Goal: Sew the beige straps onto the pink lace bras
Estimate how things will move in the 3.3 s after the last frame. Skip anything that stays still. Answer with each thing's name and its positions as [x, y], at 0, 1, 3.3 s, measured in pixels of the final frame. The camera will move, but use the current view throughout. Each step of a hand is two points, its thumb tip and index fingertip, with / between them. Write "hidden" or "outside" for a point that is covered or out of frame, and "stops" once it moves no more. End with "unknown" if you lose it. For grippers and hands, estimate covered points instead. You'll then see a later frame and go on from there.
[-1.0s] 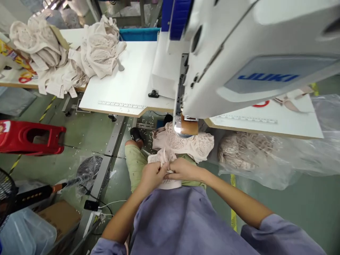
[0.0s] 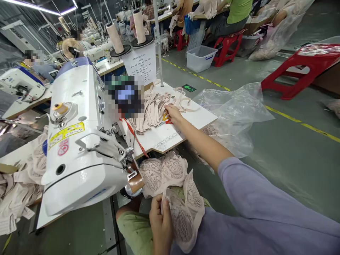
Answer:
pink lace bra: [186, 214] [156, 201] [146, 220]
beige strap: [166, 110] [150, 170] hidden
left hand: [165, 200]/[167, 199] [141, 196]/[144, 184] [134, 192]/[139, 186]
right hand: [160, 104]/[164, 109] [148, 168]/[148, 169] unknown

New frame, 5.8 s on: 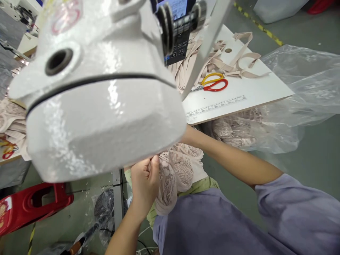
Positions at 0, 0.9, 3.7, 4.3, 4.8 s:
pink lace bra: [168, 183] [164, 170] [160, 172] [167, 178] [200, 177]
left hand: [156, 157]/[159, 151] [152, 163]/[156, 157] [145, 156]/[139, 172] [154, 157]/[158, 166] [174, 190]/[168, 195]
right hand: [155, 129]/[156, 128] [154, 130]/[155, 129] [154, 128]/[154, 127] [157, 127]/[158, 127] [207, 131]/[218, 131]

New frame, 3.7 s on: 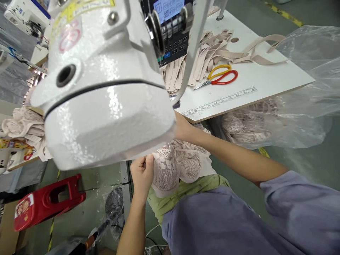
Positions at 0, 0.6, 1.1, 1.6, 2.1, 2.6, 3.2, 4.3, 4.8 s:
pink lace bra: [166, 169] [173, 175] [207, 174] [193, 170] [187, 193] [191, 194] [203, 214] [190, 214] [188, 193]
beige strap: hidden hidden [200, 127] [251, 133] [182, 180] [180, 181] [190, 190] [177, 195] [175, 175]
left hand: [150, 154]/[145, 170] [159, 155]/[164, 164] [181, 188]/[175, 192] [150, 168]/[150, 167] [177, 186]/[179, 179] [174, 185]/[178, 183] [186, 200]/[192, 201] [173, 189]/[176, 187] [168, 176]/[172, 175]
right hand: [158, 126]/[158, 125] [161, 125]/[162, 125] [214, 127]/[225, 126] [294, 91]/[305, 104] [184, 185]/[187, 179] [182, 182]/[181, 183] [204, 216]/[200, 215] [181, 198]/[172, 197] [181, 177]/[176, 177]

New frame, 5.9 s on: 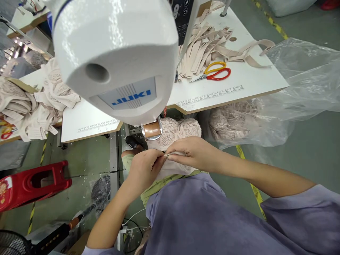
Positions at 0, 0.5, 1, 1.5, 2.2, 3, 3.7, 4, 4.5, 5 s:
pink lace bra: [175, 167] [176, 150] [171, 151] [165, 148] [176, 139] [181, 138] [178, 142] [178, 151] [148, 181] [159, 173]
beige strap: [168, 154] [158, 128] [156, 132] [158, 131] hidden hidden hidden [168, 114] [134, 154] [146, 160]
left hand: [165, 156]/[163, 161] [145, 141]/[152, 135] [142, 142]/[150, 133] [140, 139]/[151, 135] [145, 138]/[151, 131] [146, 137]/[151, 130] [143, 138]/[144, 134] [154, 143]/[154, 147] [130, 165]/[131, 168] [141, 156]/[144, 157]
right hand: [170, 158]/[167, 159] [159, 129]/[168, 130] [157, 132]/[152, 129] [161, 136]/[161, 122] [157, 121]/[148, 116] [162, 119]/[153, 114] [161, 123]/[160, 115] [165, 142]/[167, 146] [133, 154]/[133, 155] [149, 167]/[150, 165]

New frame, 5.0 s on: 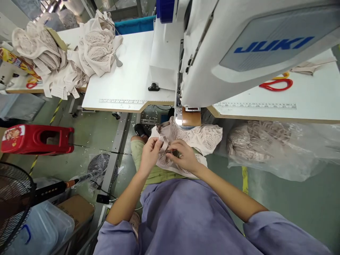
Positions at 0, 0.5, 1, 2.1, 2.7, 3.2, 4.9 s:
pink lace bra: [175, 161] [180, 159] [192, 158] [186, 158] [181, 156] [180, 156] [219, 154]
beige strap: [164, 146] [169, 143] [177, 132] [178, 138] [173, 134] [172, 137] [208, 114]
red and yellow scissors: [275, 83] [275, 83] [275, 83] [198, 152] [198, 155] [192, 153] [269, 83]
left hand: [162, 140]/[162, 142] [167, 142]/[169, 145] [180, 133]/[174, 143] [177, 138]/[180, 143] [173, 133]/[172, 141] [171, 134]/[171, 141] unknown
right hand: [166, 153]/[167, 152] [172, 144]/[167, 143] [180, 142]/[176, 142] [197, 156]/[193, 144] [197, 162]/[195, 149] [190, 156]/[186, 145] [209, 118]/[207, 116]

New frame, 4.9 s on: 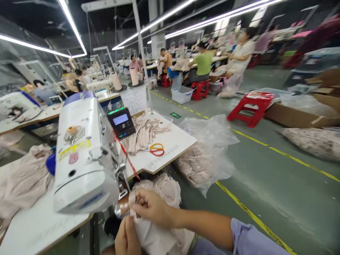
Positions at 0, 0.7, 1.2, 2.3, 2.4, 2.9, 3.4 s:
pink lace bra: [154, 234] [151, 211] [149, 208] [145, 218] [145, 218] [147, 217] [147, 225]
right hand: [133, 206]/[134, 202] [127, 186]/[127, 184] [126, 185]/[127, 184] [127, 193]/[131, 188] [127, 192]/[132, 189] [131, 186]/[131, 185] [136, 191]/[132, 200]

